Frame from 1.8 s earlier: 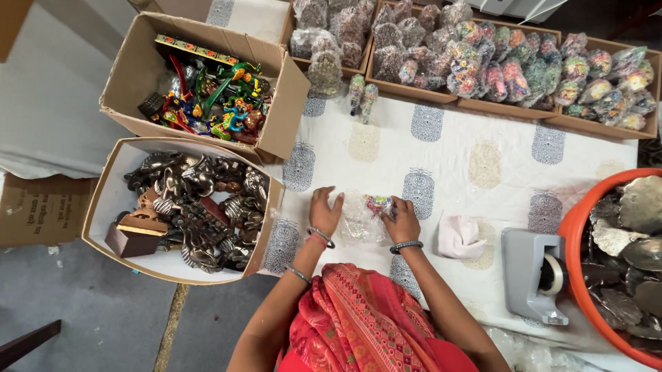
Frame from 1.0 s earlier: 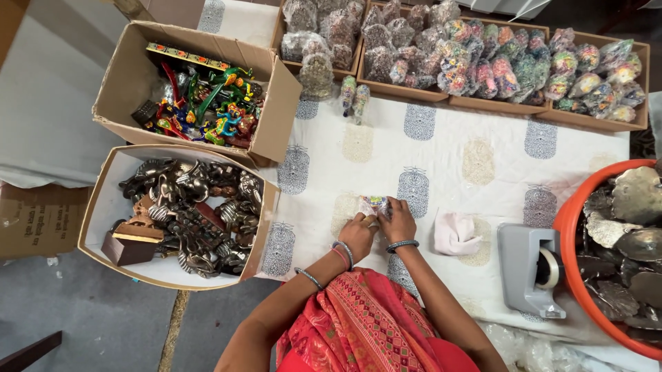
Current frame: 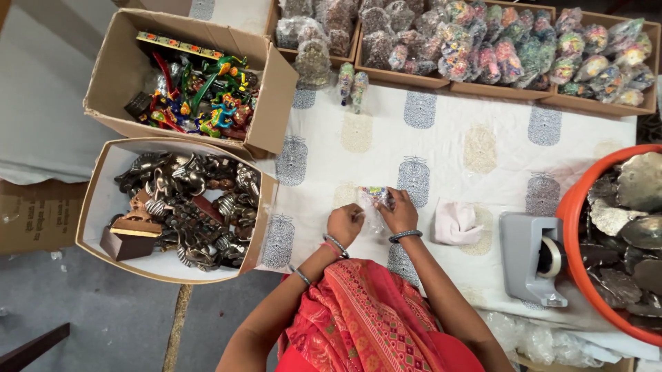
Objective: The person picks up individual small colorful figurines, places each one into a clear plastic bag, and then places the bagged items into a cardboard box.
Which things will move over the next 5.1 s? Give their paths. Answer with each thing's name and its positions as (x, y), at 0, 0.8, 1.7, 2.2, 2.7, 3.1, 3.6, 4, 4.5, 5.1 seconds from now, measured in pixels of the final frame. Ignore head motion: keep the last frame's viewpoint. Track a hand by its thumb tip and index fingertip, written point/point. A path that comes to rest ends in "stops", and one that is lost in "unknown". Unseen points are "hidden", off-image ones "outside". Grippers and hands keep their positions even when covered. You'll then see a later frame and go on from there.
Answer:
left hand: (364, 215)/(362, 212) (364, 218)/(373, 212) (354, 224)/(376, 207) (353, 225)/(375, 207) (369, 220)/(370, 212) (372, 216)/(368, 216) (370, 212)/(366, 202) (373, 200)/(368, 196) (365, 202)/(365, 177) (376, 205)/(368, 187)
right hand: (375, 205)/(388, 190) (377, 209)/(390, 190) (382, 241)/(381, 226) (387, 233)/(381, 219) (383, 213)/(383, 208) (388, 225)/(395, 205) (379, 200)/(381, 195) (381, 198)/(383, 194) stops

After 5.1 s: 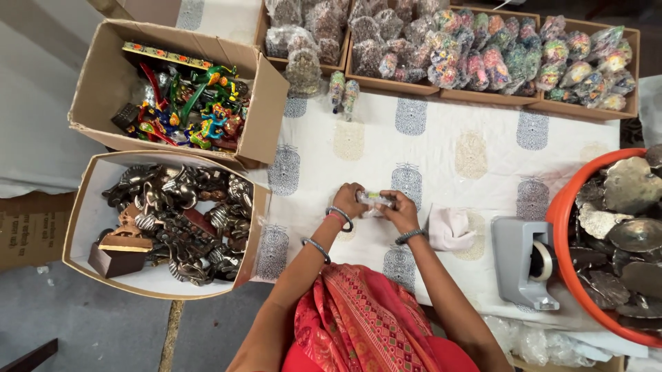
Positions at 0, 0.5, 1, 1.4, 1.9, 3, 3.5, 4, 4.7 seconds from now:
left hand: (370, 208)/(362, 191) (369, 211)/(362, 194) (364, 210)/(360, 197) (356, 192)/(351, 190) (371, 209)/(365, 195) (370, 210)/(369, 195) (373, 208)/(367, 195) (363, 204)/(356, 194) (365, 204)/(359, 192)
right hand: (376, 205)/(381, 195) (378, 208)/(380, 201) (373, 208)/(376, 188) (380, 206)/(384, 195) (379, 204)/(389, 196) (376, 209)/(384, 197) (379, 204)/(381, 195) (376, 206)/(383, 194) (394, 215)/(394, 216)

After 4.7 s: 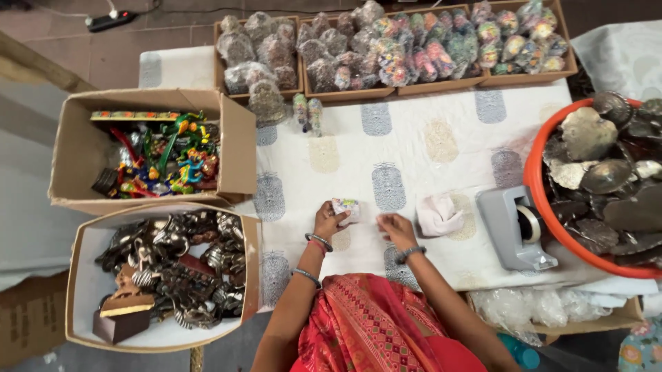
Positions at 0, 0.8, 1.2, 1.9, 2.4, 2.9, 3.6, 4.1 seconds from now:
right hand: (379, 218)/(379, 219) (542, 260)/(543, 254) (529, 257)/(532, 257) (541, 286)/(539, 287) (527, 302)/(524, 299) (362, 215)/(365, 216) (353, 209)/(355, 209) (353, 208)/(357, 210)

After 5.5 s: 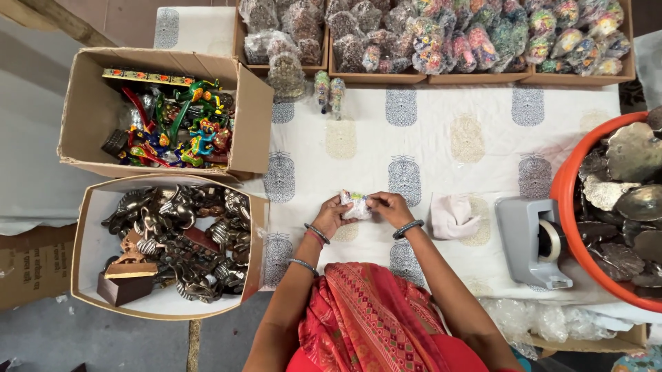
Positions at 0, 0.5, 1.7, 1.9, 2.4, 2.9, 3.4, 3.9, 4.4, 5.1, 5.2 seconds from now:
left hand: (351, 203)/(353, 196) (350, 201)/(351, 194) (358, 202)/(350, 186) (358, 201)/(351, 187) (351, 204)/(350, 191) (355, 205)/(354, 195) (355, 205)/(356, 196) (358, 205)/(358, 194) (364, 204)/(363, 194) stops
right hand: (368, 201)/(366, 198) (374, 198)/(371, 191) (373, 208)/(376, 194) (375, 208)/(379, 194) (453, 247)/(453, 242) (547, 276)/(551, 269) (561, 287)/(563, 285) (554, 292)/(551, 289) (442, 246)/(442, 240) (372, 203)/(374, 200) (372, 204)/(375, 196)

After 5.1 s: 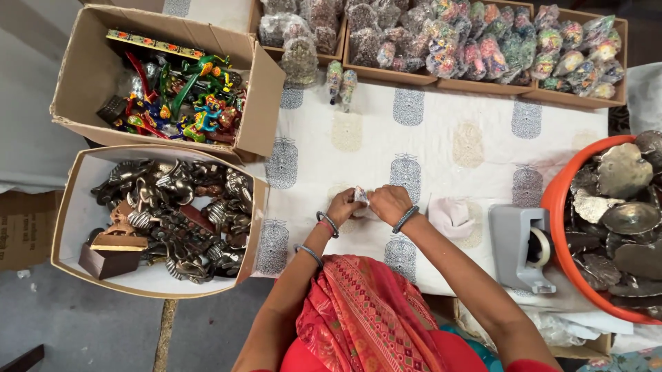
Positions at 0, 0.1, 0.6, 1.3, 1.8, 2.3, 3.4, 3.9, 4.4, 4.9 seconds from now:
small colorful elephant figurine: (362, 197) (363, 197) (365, 200) (368, 200) (369, 197) (380, 192) (391, 187) (386, 188) (386, 120) (366, 79)
small clear plastic bag: (362, 205) (363, 204) (366, 209) (367, 207) (370, 204) (379, 194) (392, 190) (388, 190) (386, 124) (366, 84)
left hand: (364, 203)/(365, 197) (363, 205)/(364, 198) (365, 210)/(367, 198) (364, 208)/(366, 196) (366, 204)/(367, 195) (364, 186)/(369, 183) (383, 194)/(384, 190) (379, 192)/(382, 183) (329, 189)/(331, 196) (328, 192)/(331, 200)
right hand: (373, 201)/(375, 198) (372, 202)/(376, 194) (375, 209)/(376, 204) (374, 205)/(377, 196) (389, 206)/(387, 203) (376, 206)/(383, 194) (392, 202)/(387, 197) (395, 190)/(393, 178) (394, 127)/(398, 120) (371, 88)/(375, 84)

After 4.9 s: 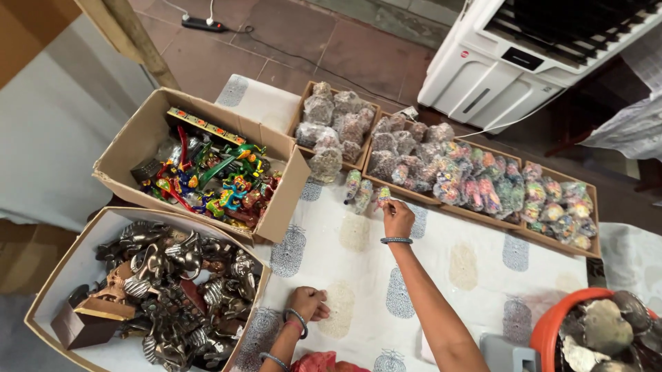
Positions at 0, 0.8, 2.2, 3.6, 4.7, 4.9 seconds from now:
left hand: (325, 292)/(325, 301) (324, 292)/(324, 300) (322, 284)/(323, 295) (264, 280)/(266, 265) (241, 211)/(216, 197) (240, 204)/(223, 194)
right hand: (383, 203)/(387, 201) (374, 205)/(377, 195) (375, 291)/(379, 277) (403, 309)/(412, 300) (403, 314)/(413, 308) (404, 314)/(413, 307)

